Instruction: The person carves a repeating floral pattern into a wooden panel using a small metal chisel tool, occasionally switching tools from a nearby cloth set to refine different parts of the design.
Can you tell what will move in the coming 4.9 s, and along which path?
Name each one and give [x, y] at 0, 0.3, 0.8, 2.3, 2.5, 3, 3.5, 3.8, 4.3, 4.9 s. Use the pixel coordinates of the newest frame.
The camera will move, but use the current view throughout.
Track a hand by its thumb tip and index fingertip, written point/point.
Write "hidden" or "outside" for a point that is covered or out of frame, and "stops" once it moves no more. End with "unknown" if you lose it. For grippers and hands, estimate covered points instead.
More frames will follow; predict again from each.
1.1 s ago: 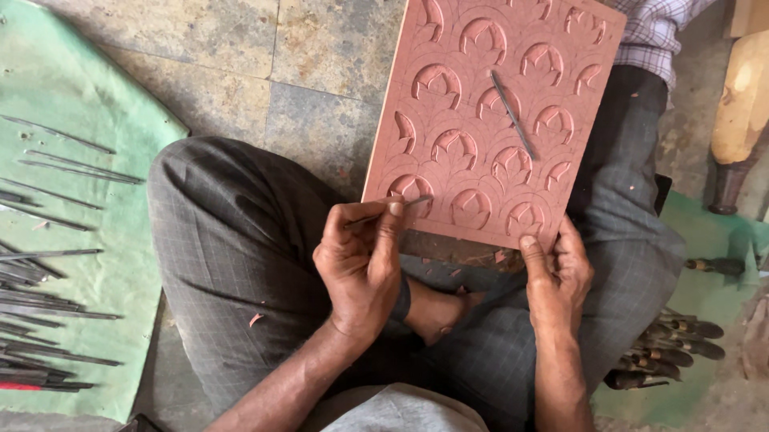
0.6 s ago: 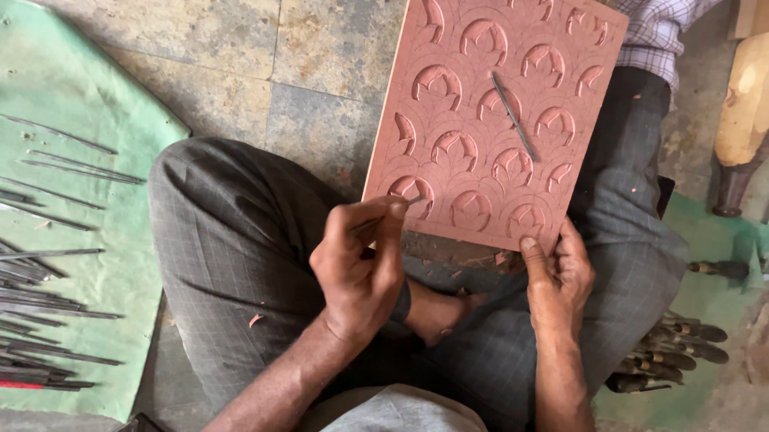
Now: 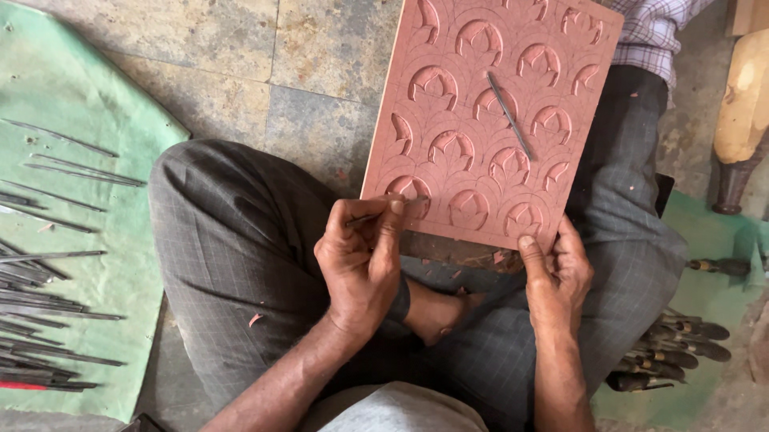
pink carved wooden panel: [490, 112] [489, 111] [490, 111] [490, 109] [490, 109] [490, 109] [480, 99] [472, 78] [464, 82] [458, 79]
small metal chisel: [392, 210] [383, 221] [390, 218] [434, 268] [442, 276] [539, 272] [534, 248] [515, 237] [520, 225] [517, 217]
left hand: [397, 211]/[386, 210] [387, 225]/[374, 227] [397, 221]/[386, 224] [438, 284]/[433, 272] [440, 313]/[448, 275] [470, 236]/[442, 206] [356, 151]/[349, 139] [367, 102]/[342, 80] [501, 224]/[390, 143] [490, 217]/[387, 142]
right hand: [525, 237]/[546, 205] [524, 237]/[546, 206] [525, 237]/[546, 206] [546, 229]/[582, 197] [606, 215]/[644, 178] [536, 285]/[538, 248] [541, 265]/[538, 252] [517, 250]/[520, 232] [524, 236]/[525, 219] [523, 229]/[521, 214]

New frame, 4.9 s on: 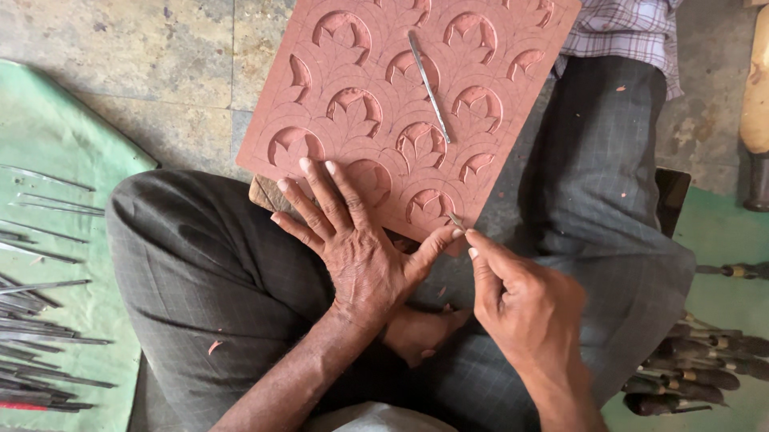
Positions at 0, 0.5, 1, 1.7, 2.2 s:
left hand: [450, 235]/[326, 168] [452, 235]/[331, 168] [451, 234]/[332, 167] [405, 226]/[348, 178] [450, 239]/[326, 177]

